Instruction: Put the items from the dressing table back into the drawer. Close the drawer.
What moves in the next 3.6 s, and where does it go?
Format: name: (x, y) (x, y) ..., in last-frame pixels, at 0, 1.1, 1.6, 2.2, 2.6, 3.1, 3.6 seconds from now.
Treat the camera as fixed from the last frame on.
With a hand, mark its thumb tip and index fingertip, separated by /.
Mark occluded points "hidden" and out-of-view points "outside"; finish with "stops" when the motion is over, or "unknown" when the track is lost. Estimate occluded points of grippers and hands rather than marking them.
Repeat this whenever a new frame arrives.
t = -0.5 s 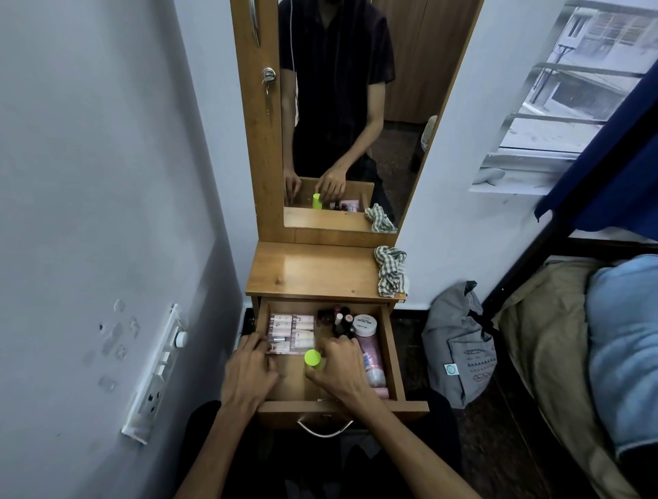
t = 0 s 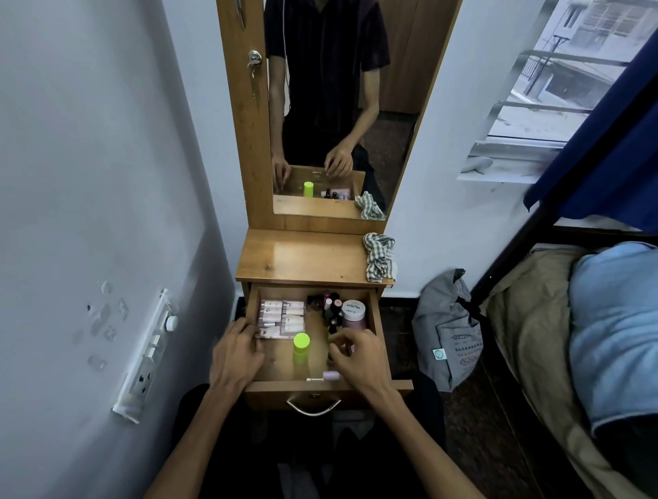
wooden drawer with metal handle: (314, 392) (314, 395) (314, 374) (315, 334) (315, 318) (316, 300) (315, 296)
left hand: (256, 344)/(258, 337) (253, 391)/(242, 372) (255, 366)/(236, 353) (261, 319)/(250, 337) (269, 307)/(262, 316) (284, 310)/(264, 293) (291, 314)/(267, 290)
right hand: (335, 347)/(334, 345) (370, 389)/(382, 376) (366, 366)/(382, 354) (366, 323)/(376, 335) (362, 307)/(364, 314) (341, 300)/(356, 293) (329, 296)/(355, 290)

